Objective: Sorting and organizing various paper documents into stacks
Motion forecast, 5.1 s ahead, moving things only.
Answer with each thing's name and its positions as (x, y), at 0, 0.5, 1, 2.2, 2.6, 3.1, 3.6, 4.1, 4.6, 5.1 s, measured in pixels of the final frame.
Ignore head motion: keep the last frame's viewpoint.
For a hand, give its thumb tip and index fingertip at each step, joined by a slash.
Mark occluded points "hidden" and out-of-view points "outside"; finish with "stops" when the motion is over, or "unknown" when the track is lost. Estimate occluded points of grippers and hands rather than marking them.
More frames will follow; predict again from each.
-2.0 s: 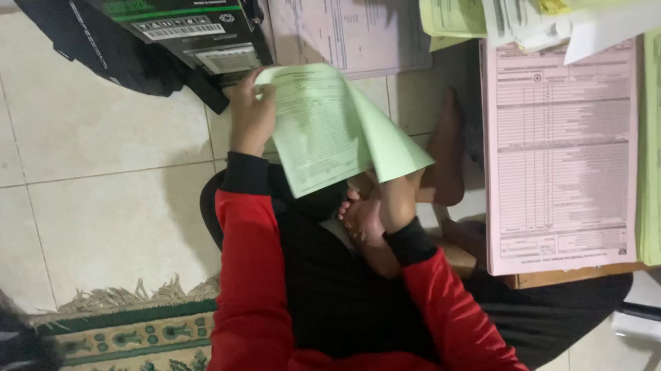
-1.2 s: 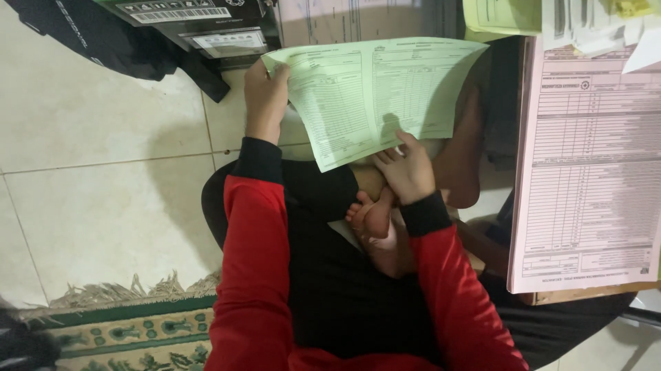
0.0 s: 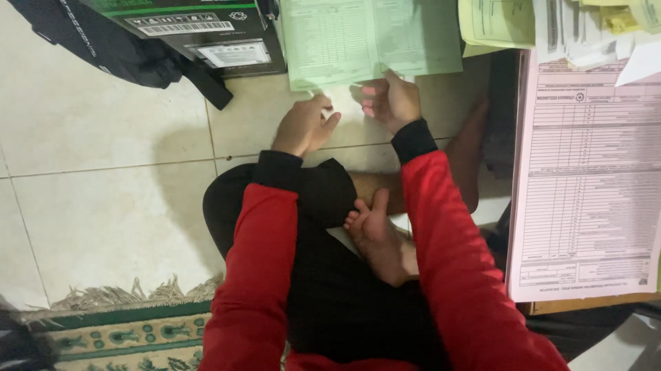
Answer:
light green two-panel form with tables: (372, 26) (368, 23) (367, 23) (356, 33) stops
pink form with dense table: (591, 170) (591, 170) (591, 170) (590, 206) (593, 213) (570, 206) (520, 200) (378, 104) (351, 90) (360, 77)
left hand: (338, 117)/(330, 111) (335, 86)/(349, 56) (354, 79)/(354, 35) (613, 281)/(633, 278) (572, 269)/(606, 278) (558, 293)/(585, 258) (466, 188)/(446, 159) (322, 133)/(297, 128) (324, 124)/(308, 125) (326, 112)/(313, 110)
right hand: (386, 70)/(372, 81) (381, 133)/(378, 122) (571, 306)/(577, 299) outside (622, 320)/(655, 319) (609, 320)/(641, 315) (590, 314)/(660, 326) (451, 274)/(483, 253) (394, 158)/(389, 141) (391, 134)/(394, 121)

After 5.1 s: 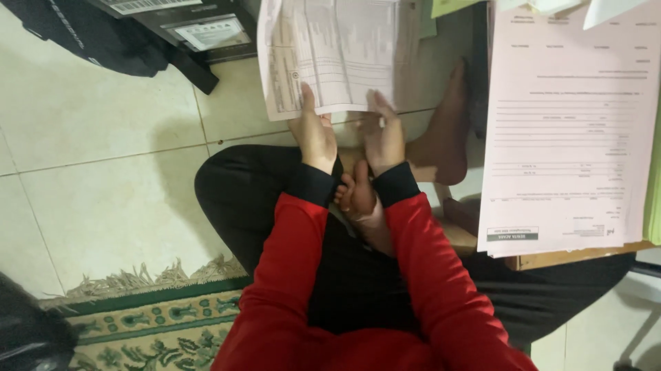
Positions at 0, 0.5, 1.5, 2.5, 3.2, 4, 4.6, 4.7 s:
pink form with dense table: (339, 46) (350, 4) (343, 1) (342, 10) stops
left hand: (305, 81)/(296, 82) (316, 81)/(306, 82) (312, 67)/(283, 68) (432, 123)/(424, 125) (560, 218)/(535, 214) (576, 230)/(552, 217) (619, 250)/(607, 233) (657, 259)/(655, 228)
right hand: (371, 99)/(376, 88) (393, 53)/(390, 40) (393, 44)/(399, 46) (534, 268)/(550, 271) outside outside outside outside

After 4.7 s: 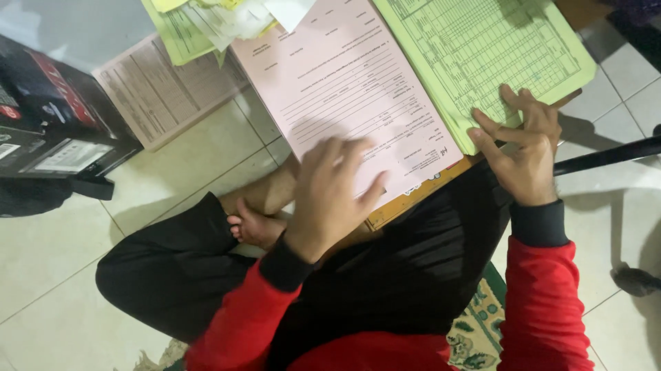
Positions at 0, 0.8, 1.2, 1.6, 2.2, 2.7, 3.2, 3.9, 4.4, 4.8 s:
yellow-green form with grid table: (485, 49) (485, 49) (485, 49) (475, 43) (477, 43) (493, 56) (292, 169) (172, 168) (191, 113) (183, 103)
left hand: (387, 171)/(371, 148) (480, 128)/(479, 71) (479, 121)/(485, 66) (475, 118)/(485, 66) (446, 91)/(479, 49) (446, 53)/(458, 42) (188, 156)/(197, 180) (55, 174)/(90, 169) (125, 163)/(116, 154) (138, 145)/(130, 154)
right hand: (472, 130)/(478, 113) (486, 132)/(483, 112) (484, 135)/(492, 101) (525, 129)/(540, 100) (536, 142)/(560, 113) (532, 165)/(528, 154) (297, 274)/(276, 258) (229, 140)/(214, 133) (246, 113)/(256, 106) (241, 97)/(243, 92)

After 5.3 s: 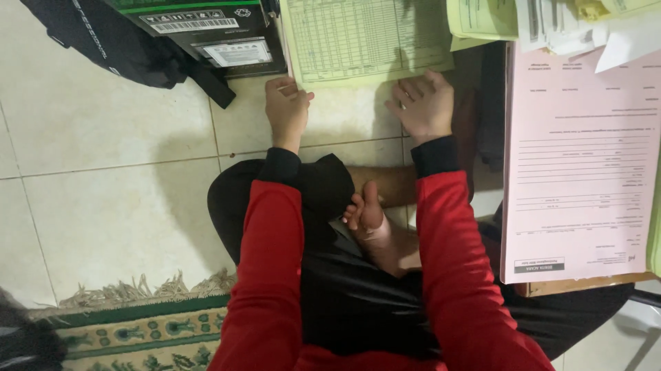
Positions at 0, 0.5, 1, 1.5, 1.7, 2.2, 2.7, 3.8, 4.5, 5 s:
pink lined form with black title box: (580, 160) (580, 160) (580, 160) (580, 160) (575, 175) (580, 195) (528, 207) (411, 166) (359, 94) (370, 49)
left hand: (301, 94)/(287, 81) (312, 78)/(314, 72) (325, 83)/(321, 80) (556, 291)/(602, 253) (568, 284)/(584, 253) (602, 262)/(621, 259) (510, 313)/(498, 255) (311, 152)/(304, 145) (292, 92)/(289, 90) (326, 96)/(315, 118)
right hand: (427, 71)/(419, 78) (429, 70)/(414, 75) (392, 273)/(389, 226) (623, 299)/(627, 290) (636, 300)/(639, 288) (659, 358)/(623, 330) (584, 297)/(574, 313) (486, 252)/(518, 215) (402, 129)/(396, 137) (402, 86)/(396, 94)

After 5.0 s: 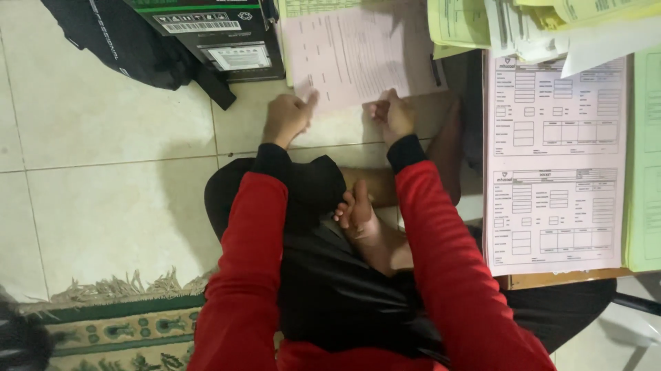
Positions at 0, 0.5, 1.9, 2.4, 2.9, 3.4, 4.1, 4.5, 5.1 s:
pink lined form with black title box: (362, 57) (356, 44) stops
light green form with logos and boxes: (646, 165) (646, 165) (646, 165) (646, 165) (648, 168) (651, 163) (625, 181) (513, 205) (390, 155)
left hand: (320, 97)/(310, 118) (338, 108)/(330, 93) (429, 227)/(425, 216) (383, 228)/(384, 213) (363, 225)/(353, 220) (365, 223)/(350, 223) (482, 268)/(467, 271) (541, 244)/(511, 202) (363, 194)/(356, 184)
right hand: (391, 91)/(386, 98) (417, 70)/(417, 83) outside outside outside outside (624, 283)/(622, 285) (565, 334)/(544, 321) (509, 308)/(499, 311)

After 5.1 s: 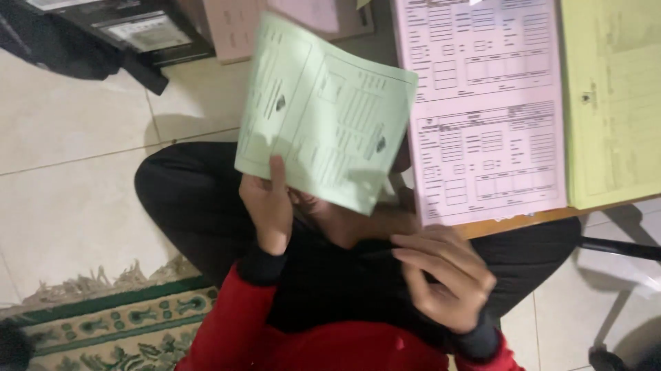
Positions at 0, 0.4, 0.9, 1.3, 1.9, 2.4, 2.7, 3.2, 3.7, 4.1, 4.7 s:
light green form with logos and boxes: (322, 118) (261, 62) (296, 25) (284, 12) (284, 6) (279, 6) (273, 3) outside stops
left hand: (275, 157)/(274, 149) (269, 107)/(240, 96) (263, 74)/(274, 74) (260, 63)/(270, 63) (253, 57)/(235, 64) (243, 54)/(226, 55) (227, 45)/(222, 53) (223, 44)/(232, 47) (380, 151)/(377, 95) (448, 210)/(467, 147) (483, 184)/(446, 169)
right hand: (403, 251)/(394, 256) (297, 161)/(294, 129) (322, 65)/(331, 46) (313, 35)/(319, 23) (327, 49)/(335, 41) (330, 33)/(332, 29) (328, 17)/(329, 16) (265, 109)/(269, 80) (428, 203)/(443, 200) (475, 191)/(476, 181) (485, 207)/(503, 187)

